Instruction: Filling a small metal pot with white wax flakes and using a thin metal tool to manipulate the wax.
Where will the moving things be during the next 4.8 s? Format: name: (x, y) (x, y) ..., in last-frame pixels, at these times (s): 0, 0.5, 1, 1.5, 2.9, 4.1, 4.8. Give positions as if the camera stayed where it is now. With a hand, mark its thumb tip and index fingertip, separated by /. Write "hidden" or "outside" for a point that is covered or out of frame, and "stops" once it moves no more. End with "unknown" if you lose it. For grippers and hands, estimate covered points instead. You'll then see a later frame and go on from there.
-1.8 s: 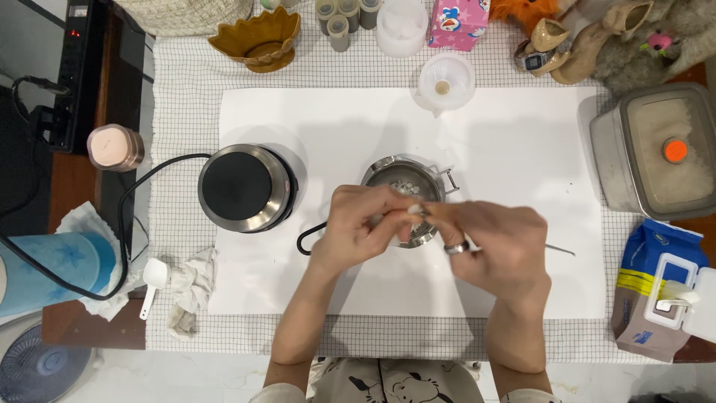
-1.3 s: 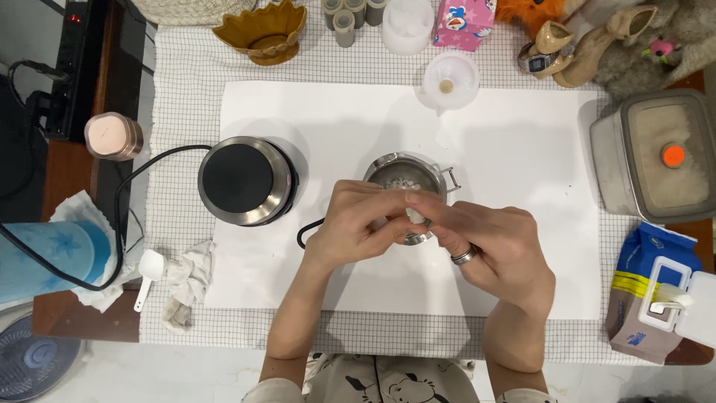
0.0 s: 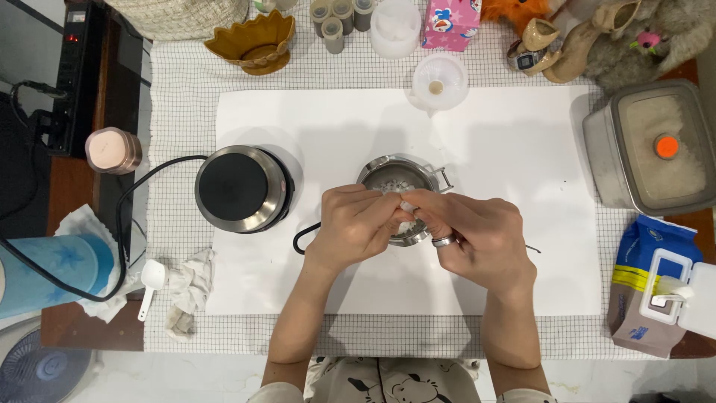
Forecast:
thin metal spatula tool: (475, 232) (470, 231) (492, 236) (483, 226) (472, 227) (492, 214) hidden
small white wax piece: (407, 206) (408, 201) (410, 192) (400, 194) hidden hidden (397, 196)
left hand: (412, 211)/(402, 210) (408, 207)/(399, 196) (402, 189)/(397, 196) (392, 195)/(389, 208) (383, 205)/(392, 212) (395, 232)/(385, 224) (389, 211)/(392, 211)
right hand: (426, 207)/(409, 207) (423, 204)/(409, 204) (430, 194)/(414, 187) (426, 202)/(406, 191) (419, 214)/(405, 209) (417, 207)/(414, 191) (412, 207)/(395, 185)

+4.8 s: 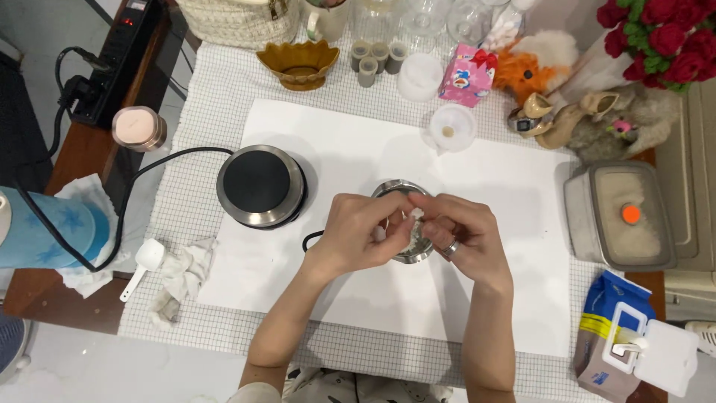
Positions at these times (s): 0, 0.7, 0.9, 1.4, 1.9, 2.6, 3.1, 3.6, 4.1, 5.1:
small white wax piece: (416, 213) (426, 209) (428, 207) (430, 205) (419, 203) (429, 214) (432, 213) (435, 212) hidden hidden
left hand: (409, 224)/(412, 224) (417, 205)/(423, 222) (423, 201)/(430, 219) (420, 202)/(425, 210) (408, 203)/(415, 218) (422, 214)/(419, 228) (424, 212)/(429, 226) (428, 209)/(436, 217) (425, 213)/(433, 221) (395, 192)/(394, 195)
right hand: (426, 225)/(416, 203) (431, 220)/(429, 206) (431, 216)/(429, 204) (433, 210)/(427, 202) (461, 217)/(441, 201) (443, 228)/(432, 198) (439, 227)/(429, 215) (439, 214)/(434, 209) (445, 220)/(432, 216) (424, 213)/(435, 236)

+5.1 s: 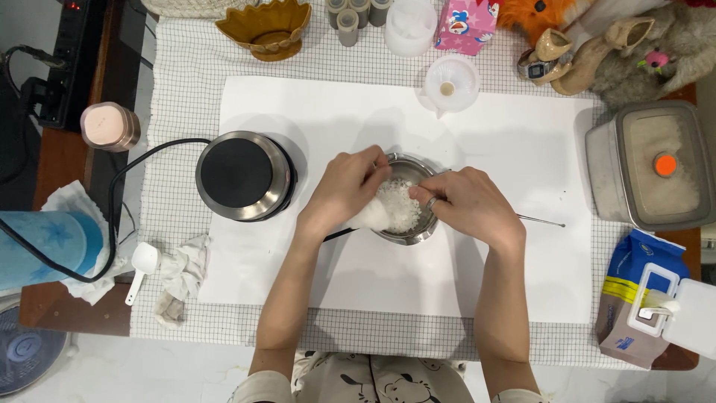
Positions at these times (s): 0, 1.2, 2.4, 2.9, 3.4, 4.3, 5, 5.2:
thin metal spatula tool: (492, 212) (496, 198) (391, 224) (391, 226) (398, 215) (406, 209) (396, 206) (383, 204)
large white wax chunk: (370, 215) (410, 173) (340, 193) (339, 192) (365, 178) (371, 163) (343, 162) (340, 167)
left hand: (386, 170)/(385, 173) (413, 191)/(420, 180) (358, 157)/(343, 192) (357, 159)/(339, 196) (344, 143)/(376, 159) (367, 142)/(382, 123) (322, 125)/(338, 145) (322, 129)/(341, 151)
right hand: (420, 191)/(434, 215) (470, 201)/(475, 149) (407, 231)/(398, 212) (412, 232)/(397, 215) (417, 226)/(407, 203) (424, 226)/(413, 201) (406, 222)/(406, 209) (396, 218)/(391, 205)

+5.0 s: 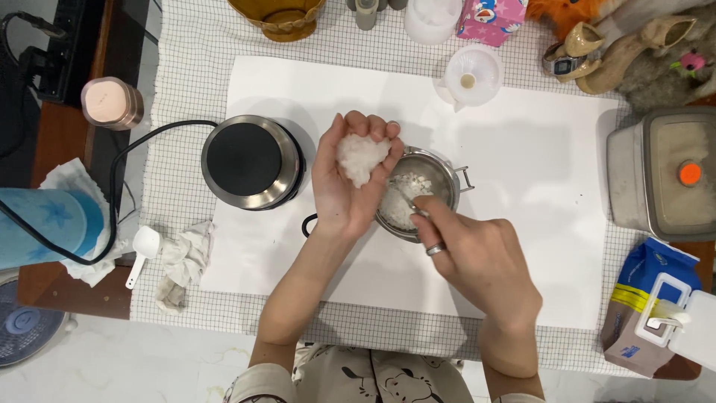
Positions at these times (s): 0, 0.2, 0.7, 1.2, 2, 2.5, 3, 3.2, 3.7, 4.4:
thin metal spatula tool: (413, 205) (399, 202) (383, 200) (376, 199) (375, 193) (371, 195) (406, 202) (428, 213) (453, 213) (461, 215)
large white wax chunk: (361, 157) (358, 161) (349, 164) (351, 162) (357, 161) (355, 164) (390, 172) (395, 174) (407, 180) (405, 182)
left hand: (341, 116)/(357, 138) (342, 120)/(361, 144) (335, 121)/(350, 150) (338, 125)/(360, 153) (346, 128)/(367, 150) (334, 134)/(359, 161) (389, 127)/(414, 178) (432, 153)/(437, 194) (439, 180)/(448, 190) (440, 198)/(435, 199)
right hand: (422, 222)/(422, 208) (412, 218)/(407, 203) (389, 218)/(386, 208) (388, 214)/(378, 199) (384, 207)/(377, 190) (383, 209)/(374, 193) (414, 215)/(403, 204) (441, 226)/(428, 215) (462, 231)/(451, 215) (466, 230)/(452, 208)

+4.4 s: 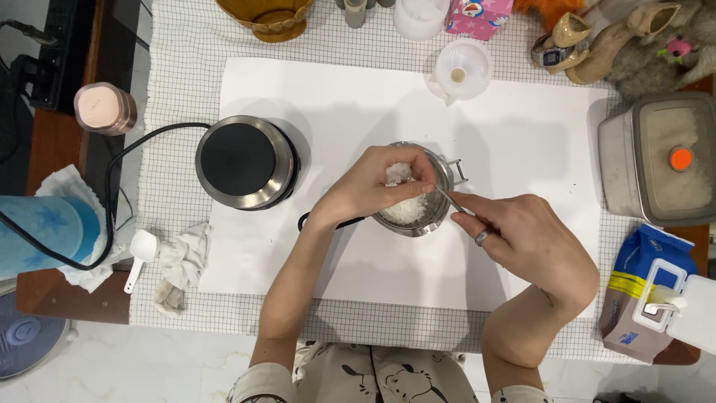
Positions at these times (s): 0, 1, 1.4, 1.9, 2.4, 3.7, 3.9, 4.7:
thin metal spatula tool: (455, 205) (473, 201) (470, 204) (416, 192) (434, 209) (397, 205) (383, 205) (353, 197)
large white wax chunk: (398, 174) (395, 172) (402, 183) (383, 158) hidden (381, 160) (351, 153) (330, 158)
left hand: (433, 188)/(428, 190) (434, 181)/(435, 182) (421, 191)/(422, 198) (385, 117)/(401, 148) (426, 167)/(433, 155) (368, 116)/(404, 140) (339, 112)/(353, 133) (313, 112)/(326, 155)
right hand: (460, 219)/(447, 198) (481, 220)/(468, 189) (478, 221)/(462, 191) (427, 217)/(420, 184) (457, 242)/(445, 211) (417, 235)/(407, 203) (406, 234)/(392, 206) (375, 218)/(356, 198)

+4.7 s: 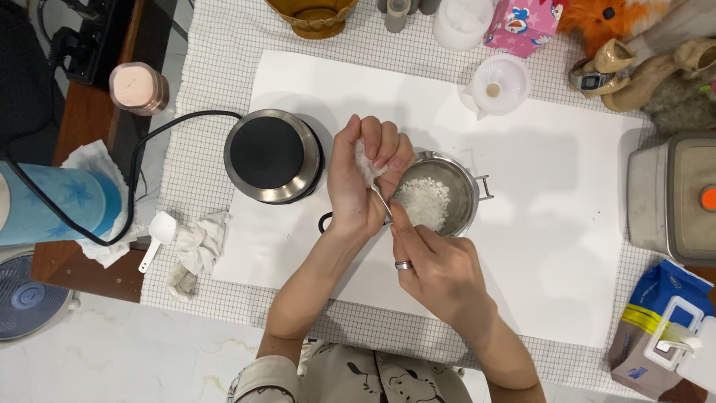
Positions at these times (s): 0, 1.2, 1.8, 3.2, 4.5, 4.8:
thin metal spatula tool: (385, 204) (393, 202) (461, 231) (447, 213) (437, 211) (440, 201)
large white wax chunk: (368, 162) (388, 168) (440, 184) (448, 188) (439, 180) (441, 179)
left hand: (357, 115)/(365, 159) (380, 125)/(389, 169) (446, 143)/(452, 194) (461, 150)/(470, 200) (446, 142)/(461, 189) (447, 141)/(462, 192)
right hand: (405, 227)/(388, 205) (396, 218)/(395, 202) (472, 259)/(459, 219) (467, 244)/(456, 225) (473, 247)/(448, 228) (458, 237)/(451, 211)

